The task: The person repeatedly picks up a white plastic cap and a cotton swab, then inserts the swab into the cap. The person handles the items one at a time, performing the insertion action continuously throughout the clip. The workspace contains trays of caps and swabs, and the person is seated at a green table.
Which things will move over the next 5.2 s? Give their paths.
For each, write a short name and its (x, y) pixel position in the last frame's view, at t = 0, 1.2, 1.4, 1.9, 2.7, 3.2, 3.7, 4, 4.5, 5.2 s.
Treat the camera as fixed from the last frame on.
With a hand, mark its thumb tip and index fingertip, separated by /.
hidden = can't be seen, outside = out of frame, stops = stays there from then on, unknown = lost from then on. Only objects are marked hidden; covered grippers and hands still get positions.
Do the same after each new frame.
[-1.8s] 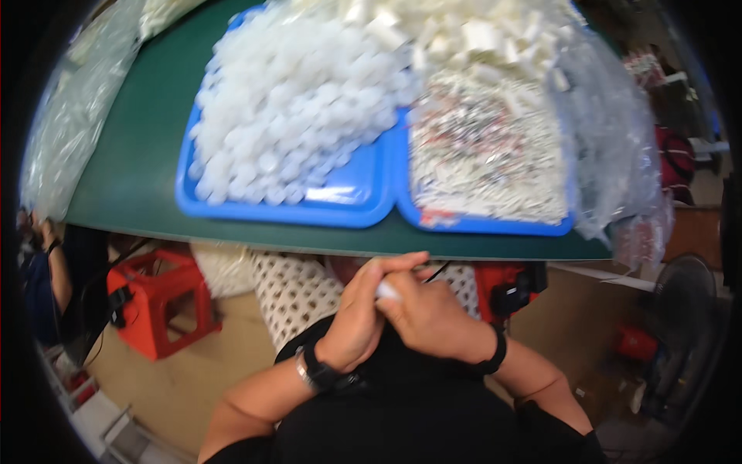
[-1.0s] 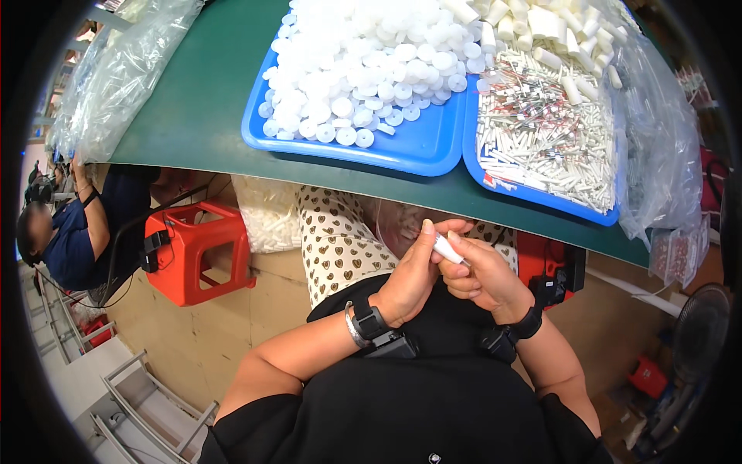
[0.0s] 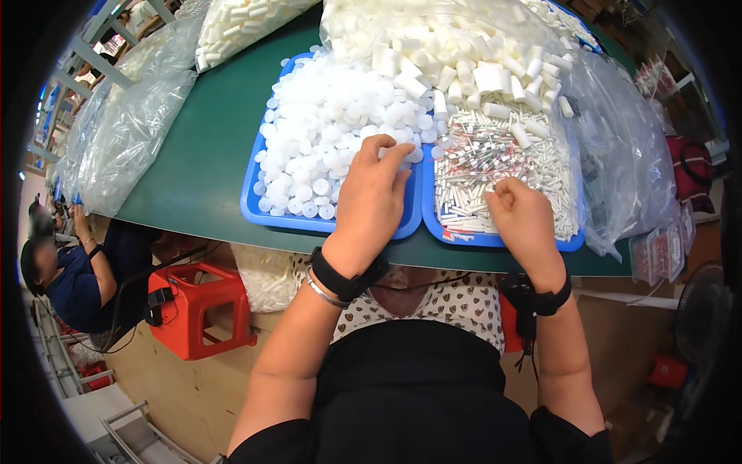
translucent round plastic cap: hidden (417, 182) (427, 228) (427, 233) (437, 245) (428, 238) (414, 225) (434, 233) (440, 239) (432, 236)
swab-like wired pin: hidden (485, 217) (455, 241) (460, 244) (444, 245) (444, 244) (429, 228) (444, 237) (447, 244) (442, 248)
thin white sleeve: hidden hidden hidden hidden hidden hidden (465, 237) (458, 241) (456, 250) (454, 262)
left hand: (402, 174)/(407, 153) (409, 173)/(408, 176) (409, 210)/(432, 214) (417, 225)/(432, 220) (426, 239)/(443, 235) (416, 232)/(432, 225) (404, 221)/(419, 213) (425, 232)/(436, 216) (434, 240)/(446, 227) (423, 232)/(447, 225)
right hand: (493, 194)/(501, 195) (488, 228)/(490, 224) (467, 254)/(472, 250) (472, 254)/(476, 254) (452, 255)/(457, 253) (479, 211)/(479, 207) (474, 244)/(479, 238) (465, 246)/(466, 237) (448, 257)/(454, 254) (531, 154)/(536, 145)

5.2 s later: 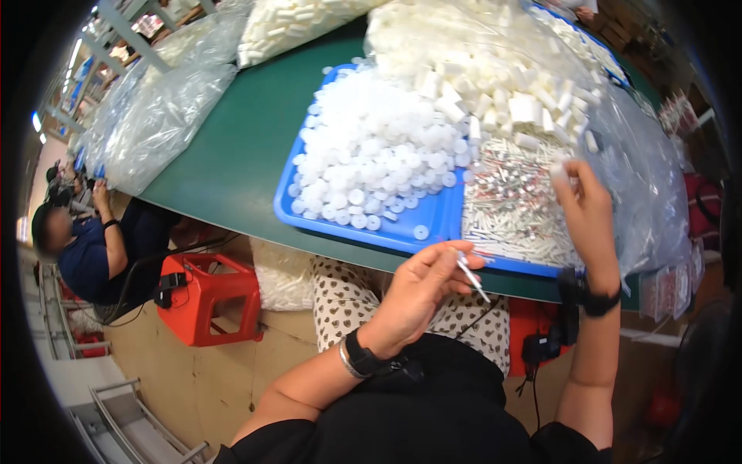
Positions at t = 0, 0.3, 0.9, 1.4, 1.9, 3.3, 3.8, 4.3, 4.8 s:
translucent round plastic cap: (457, 255) (484, 259) (478, 277) (468, 285) (469, 276) (454, 295) (454, 282) (444, 280) (446, 284)
swab-like wired pin: (465, 267) (493, 272) (496, 296) (498, 314) (506, 295) hidden hidden hidden hidden
thin white sleeve: (474, 282) (501, 286) hidden hidden hidden hidden hidden hidden hidden
white plastic cylinder: (559, 173) (503, 263) (495, 294) (486, 300) (490, 286) (468, 295) (469, 284) (459, 288) (459, 291)
left hand: (450, 250)/(471, 246) (478, 256)/(495, 250) (480, 285)/(492, 263) (480, 284)/(486, 280) (487, 275)/(493, 276) (479, 305)/(494, 276) (453, 265)/(484, 251) (436, 260)/(472, 254) (433, 267)/(471, 264)
right hand: (555, 186)/(560, 177) (497, 280)/(511, 269) (499, 293)/(504, 288) (606, 228)/(609, 224) (520, 299)/(523, 280) (473, 304)/(471, 290) (464, 291)/(470, 274) (450, 294)/(459, 276) (452, 294)/(455, 284)

